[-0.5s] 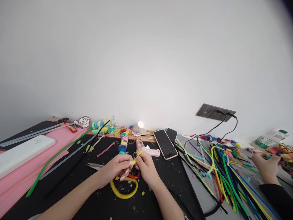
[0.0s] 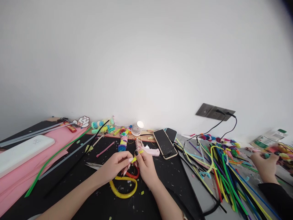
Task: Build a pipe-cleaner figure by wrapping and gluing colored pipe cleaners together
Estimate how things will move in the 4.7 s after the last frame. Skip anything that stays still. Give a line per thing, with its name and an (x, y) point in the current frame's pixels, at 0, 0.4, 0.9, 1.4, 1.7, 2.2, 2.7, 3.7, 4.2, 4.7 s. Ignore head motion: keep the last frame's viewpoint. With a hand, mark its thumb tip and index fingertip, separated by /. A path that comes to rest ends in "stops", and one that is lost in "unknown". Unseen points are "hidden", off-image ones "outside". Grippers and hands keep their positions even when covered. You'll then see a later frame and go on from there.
short yellow pipe cleaner: (135, 159) (136, 158) (134, 155) (135, 157) (135, 156) (131, 153) (131, 154) (131, 156) (129, 157) (131, 154)
left hand: (134, 158)/(131, 165) (135, 157)/(134, 163) (134, 156)/(133, 159) (134, 159)/(133, 162) (134, 156)/(134, 160) (130, 149)/(131, 151) (131, 151)/(130, 155) (132, 157)/(130, 154) (131, 159)/(128, 158) (131, 157)/(132, 154)

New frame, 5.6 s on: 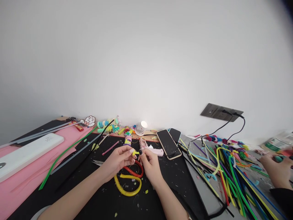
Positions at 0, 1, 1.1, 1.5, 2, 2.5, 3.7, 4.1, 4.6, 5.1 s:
left hand: (135, 150)/(134, 154) (135, 154)/(134, 150) (134, 155)/(134, 151) (134, 156)/(133, 153) (134, 150)/(134, 153) (134, 152)/(136, 150) (134, 150)/(136, 149) (134, 151)/(136, 149) (136, 151)/(136, 155) (136, 149)/(138, 156)

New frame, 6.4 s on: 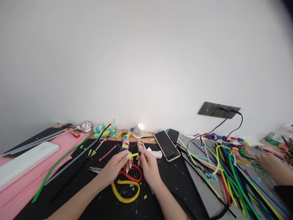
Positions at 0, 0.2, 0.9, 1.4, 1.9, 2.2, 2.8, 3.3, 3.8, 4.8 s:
short yellow pipe cleaner: (134, 155) (133, 155) (112, 139) (107, 137) (112, 139) (117, 145) (117, 146) (106, 142) (120, 145) hidden
red and yellow handled scissors: (119, 178) (119, 178) (116, 178) (139, 159) (132, 163) (130, 163) (130, 163) (129, 162) (120, 175) (121, 176)
left hand: (132, 154)/(131, 164) (131, 154)/(128, 164) (110, 141)/(110, 150) (104, 140)/(107, 147) (110, 142)/(111, 150) (116, 146)/(115, 156) (118, 147)/(118, 156) (107, 141)/(110, 148) (118, 145)/(118, 151) (117, 148)/(123, 145)
right hand: (140, 153)/(139, 161) (140, 152)/(138, 161) (130, 184)/(125, 173) (143, 169)/(149, 168) (130, 170)/(138, 169) (128, 170)/(137, 171) (127, 170)/(134, 174) (128, 169)/(133, 172) (130, 168)/(129, 167) (154, 159)/(148, 148)

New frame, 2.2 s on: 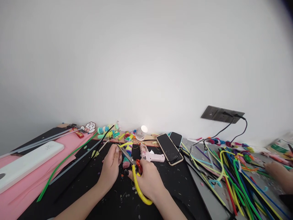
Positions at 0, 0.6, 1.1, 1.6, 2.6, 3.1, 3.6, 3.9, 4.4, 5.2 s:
short yellow pipe cleaner: (122, 146) (121, 148) (111, 143) (124, 147) hidden hidden hidden hidden hidden hidden
red and yellow handled scissors: (134, 165) (134, 165) (133, 164) (124, 177) stops
multicolored striped pipe-cleaner figure: (128, 153) (128, 153) (128, 153) (128, 153) (128, 153) (131, 152) (135, 152) (128, 144) (128, 145) (139, 167)
left hand: (120, 147)/(120, 157) (122, 148)/(122, 157) (112, 142)/(115, 149) (122, 146)/(122, 152) (121, 149)/(126, 147) (130, 154)/(129, 141) (133, 154)/(133, 143) (125, 144)/(126, 137) (127, 147)/(127, 140) (136, 172)/(144, 153)
right hand: (131, 172)/(140, 173) (131, 173)/(138, 176) (132, 171)/(136, 174) (134, 170)/(133, 169) (157, 162)/(151, 151) (149, 156)/(146, 151) (149, 153)/(146, 152) (145, 156)/(142, 157) (157, 162)/(149, 151) (142, 156)/(139, 157)

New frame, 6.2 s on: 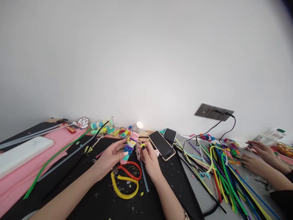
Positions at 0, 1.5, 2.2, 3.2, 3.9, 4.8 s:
short yellow pipe cleaner: (143, 145) (139, 149) stops
left hand: (128, 150)/(129, 139) (130, 155)/(132, 145) stops
right hand: (143, 146)/(141, 151) (140, 152)/(138, 156) stops

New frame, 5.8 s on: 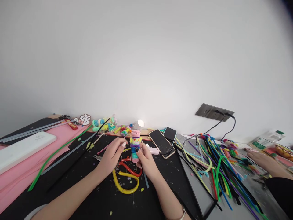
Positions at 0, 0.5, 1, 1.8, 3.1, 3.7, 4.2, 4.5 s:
multicolored striped pipe-cleaner figure: (135, 146) (132, 149) (132, 149) (132, 148) (132, 155) (124, 143) (120, 141) (118, 139)
pink hot glue gun: (147, 149) (147, 149) (147, 149) (147, 149) (147, 149) (143, 147) stops
left hand: (126, 144)/(129, 145) (126, 145)/(125, 152) (126, 145)/(125, 153) (129, 147)/(128, 137) (132, 151)/(133, 137) (123, 140)/(119, 129) unknown
right hand: (137, 148)/(135, 148) (133, 152)/(133, 153) (132, 153)/(132, 154) (133, 152)/(132, 151) (138, 150)/(132, 151) (147, 145)/(145, 149) (143, 148)/(143, 153) (144, 147)/(143, 154)

